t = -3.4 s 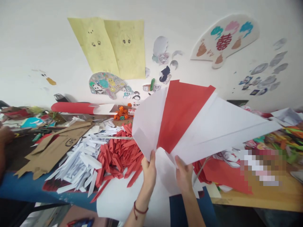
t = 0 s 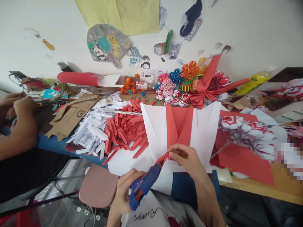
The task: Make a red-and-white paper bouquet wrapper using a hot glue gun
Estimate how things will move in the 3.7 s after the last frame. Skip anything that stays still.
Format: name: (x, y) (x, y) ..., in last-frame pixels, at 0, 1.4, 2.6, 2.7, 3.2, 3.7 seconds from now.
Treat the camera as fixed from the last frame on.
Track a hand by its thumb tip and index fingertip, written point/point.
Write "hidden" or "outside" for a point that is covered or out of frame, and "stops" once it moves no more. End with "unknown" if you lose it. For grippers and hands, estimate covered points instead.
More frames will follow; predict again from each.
blue hot glue gun: (146, 184) hidden (160, 152) (160, 154) (163, 170) (175, 188)
right hand: (168, 152)/(168, 152) (164, 147)/(164, 140) (188, 138)/(181, 134) (188, 138)/(182, 133) (187, 156)/(186, 146) (190, 159)/(188, 157)

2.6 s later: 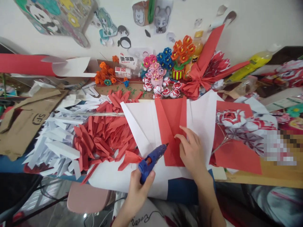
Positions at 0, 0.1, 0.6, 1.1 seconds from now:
blue hot glue gun: (151, 161) (152, 165) (157, 182) (171, 206)
left hand: (153, 171)/(153, 170) (153, 174)/(151, 172) (151, 193)/(150, 179) (154, 216)/(162, 199)
right hand: (183, 141)/(175, 136) (183, 142)/(176, 135) (183, 162)/(181, 151) (188, 170)/(184, 166)

